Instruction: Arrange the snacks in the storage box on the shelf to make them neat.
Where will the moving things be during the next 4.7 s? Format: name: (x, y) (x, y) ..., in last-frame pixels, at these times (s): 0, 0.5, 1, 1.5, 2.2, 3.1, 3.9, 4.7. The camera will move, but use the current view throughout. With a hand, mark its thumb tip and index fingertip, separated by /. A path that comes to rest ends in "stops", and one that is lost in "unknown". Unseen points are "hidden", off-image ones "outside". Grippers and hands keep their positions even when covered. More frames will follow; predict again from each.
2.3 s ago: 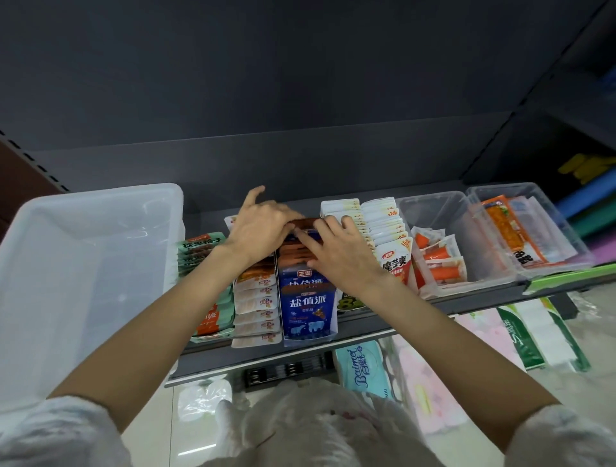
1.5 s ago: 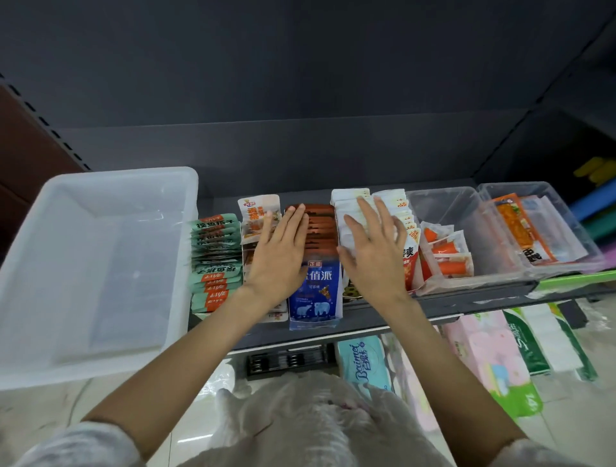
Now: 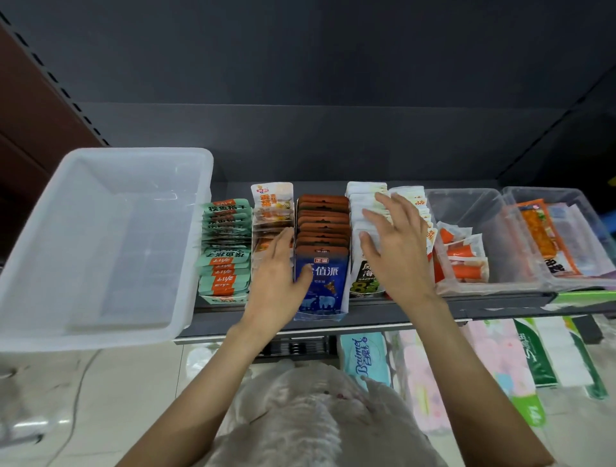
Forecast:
row of white and orange snack packets: (269, 231) (269, 231) (269, 231) (269, 231) (269, 231) (236, 240) (248, 244) (236, 240)
left hand: (308, 261)/(293, 220) (324, 258)/(307, 210) (317, 257)/(304, 207) (321, 273)/(309, 224) (261, 263)/(260, 249) (262, 241)/(264, 239) (270, 283)/(276, 252) (262, 228)/(264, 222)
right hand: (361, 229)/(366, 206) (336, 252)/(347, 218) (335, 213)/(330, 185) (333, 188)/(327, 185) (326, 212)/(321, 194) (273, 192)/(275, 199) (282, 202)/(279, 192) (277, 296)/(280, 272)

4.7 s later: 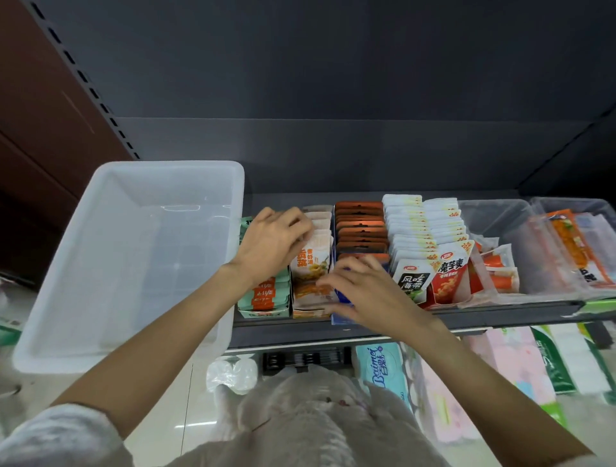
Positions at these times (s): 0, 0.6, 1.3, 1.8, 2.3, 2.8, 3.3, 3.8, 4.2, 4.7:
left hand: (301, 242)/(305, 236) (298, 268)/(301, 245) (298, 258)/(296, 248) (297, 265)/(299, 250) (330, 260)/(310, 222) (326, 267)/(310, 226) (326, 267)/(312, 225) (300, 256)/(296, 221) (330, 278)/(305, 239) (331, 258)/(298, 221)
right hand: (323, 311)/(322, 286) (340, 226)/(333, 208) (319, 214)/(304, 201) (306, 225)/(298, 219) (315, 199)/(308, 192) (317, 205)/(301, 210) (315, 207)/(298, 210) (321, 230)/(314, 200) (309, 222)/(298, 198) (325, 247)/(322, 215)

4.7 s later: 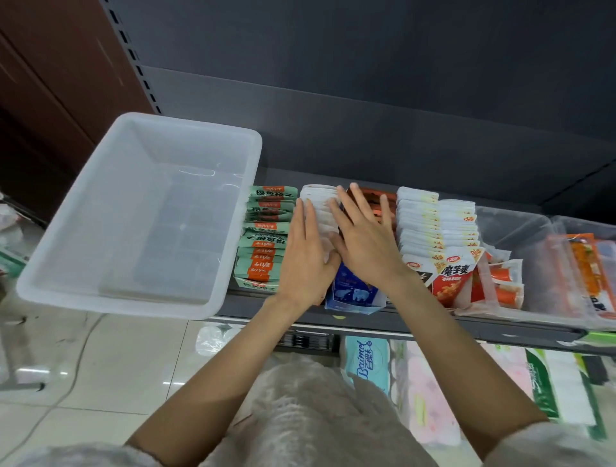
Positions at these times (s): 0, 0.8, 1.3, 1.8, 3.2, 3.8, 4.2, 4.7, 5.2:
row of white and orange snack packets: (323, 231) (323, 224) (311, 233) stops
row of green snack packets: (266, 237) (266, 237) (266, 237) (266, 237) (262, 218) (260, 213) (265, 212) (264, 209) (259, 227)
left hand: (334, 242)/(307, 198) (337, 235)/(316, 201) (338, 241)/(336, 211) (252, 228)/(245, 217) (254, 212)/(263, 213) (255, 216)/(262, 206) (259, 209)/(266, 204) (259, 205)/(265, 201) (252, 227)/(260, 226)
right hand: (331, 230)/(333, 197) (336, 184)/(331, 186) (348, 191)/(341, 181) (269, 215)/(268, 177) (282, 253)/(273, 246) (281, 227)/(276, 218) (279, 255)/(274, 256) (295, 260)/(288, 262) (298, 262)/(286, 248)

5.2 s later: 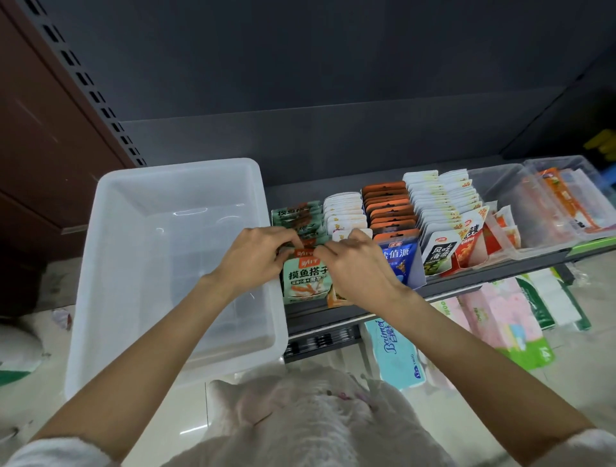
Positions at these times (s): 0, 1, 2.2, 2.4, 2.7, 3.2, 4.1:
left hand: (288, 252)/(297, 249) (305, 253)/(297, 199) (295, 245)/(270, 208) (297, 245)/(273, 206) (298, 246)/(275, 207) (300, 248)/(273, 209) (289, 213)/(270, 190)
right hand: (344, 271)/(328, 261) (312, 256)/(324, 224) (304, 201)/(290, 178) (294, 208)/(287, 200) (286, 215)/(291, 211) (284, 214)/(293, 216) (306, 232)/(312, 197)

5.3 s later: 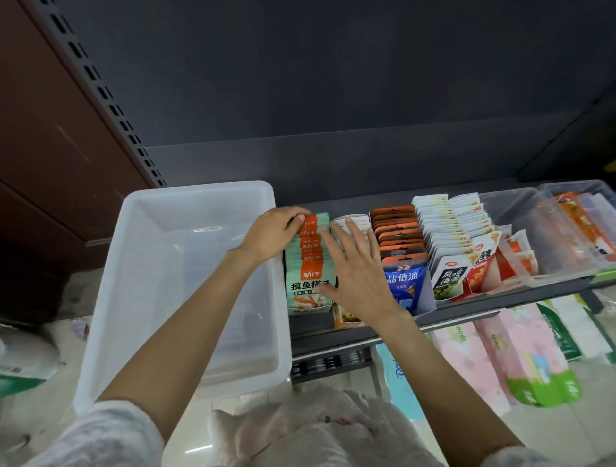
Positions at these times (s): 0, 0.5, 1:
left hand: (304, 214)/(309, 213) (302, 216)/(306, 224) (317, 248)/(294, 211)
right hand: (314, 287)/(326, 230) (315, 278)/(330, 225) (333, 289)/(353, 245)

